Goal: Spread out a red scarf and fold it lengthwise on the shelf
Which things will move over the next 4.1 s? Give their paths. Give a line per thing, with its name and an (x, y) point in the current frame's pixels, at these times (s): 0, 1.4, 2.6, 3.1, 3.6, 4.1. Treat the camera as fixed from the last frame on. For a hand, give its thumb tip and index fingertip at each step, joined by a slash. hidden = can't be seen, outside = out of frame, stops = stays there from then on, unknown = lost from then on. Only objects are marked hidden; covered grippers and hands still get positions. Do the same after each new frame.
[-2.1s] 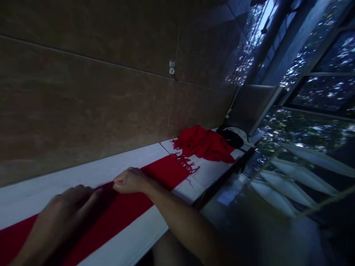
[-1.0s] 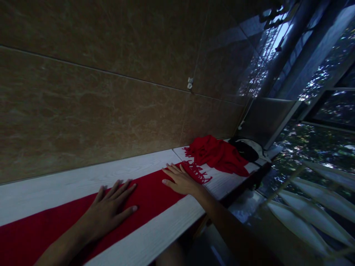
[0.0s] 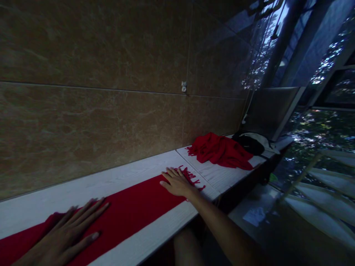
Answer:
red fringed scarf: (50, 229) (44, 255) (57, 247) (61, 245) (67, 244) (70, 240)
right hand: (160, 183)/(161, 173) (196, 169)/(190, 170) (204, 176)/(197, 176) (208, 177)/(201, 177) (213, 181)/(204, 179) (211, 187)/(200, 185)

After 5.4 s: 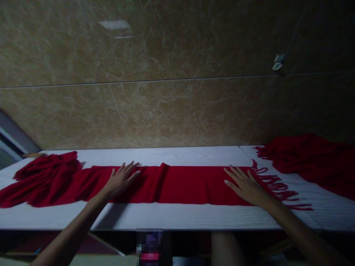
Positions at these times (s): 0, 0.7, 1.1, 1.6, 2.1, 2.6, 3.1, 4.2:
red fringed scarf: (153, 184) (154, 185) (152, 186) (148, 186) (149, 183) (149, 185) (152, 187) (144, 185)
left hand: (138, 172)/(139, 164) (137, 177)/(137, 167) (139, 179)/(137, 168) (138, 179)/(137, 168) (138, 179)/(137, 168) (138, 179)/(138, 168) (149, 173)/(149, 162) (185, 166)/(178, 170)
right hand: (225, 182)/(224, 170) (236, 176)/(234, 165) (234, 174)/(232, 168) unknown

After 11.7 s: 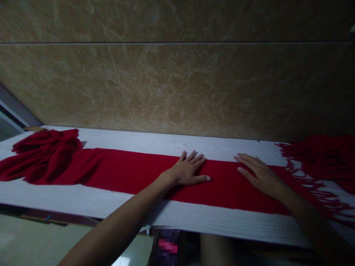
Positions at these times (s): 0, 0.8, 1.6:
red fringed scarf: (147, 171) (140, 174) (143, 174)
left hand: (212, 181)/(208, 160) (213, 190)/(209, 161) (215, 193)/(214, 165)
right hand: (237, 168)/(232, 160) (214, 181)/(211, 164) (214, 183)/(213, 166)

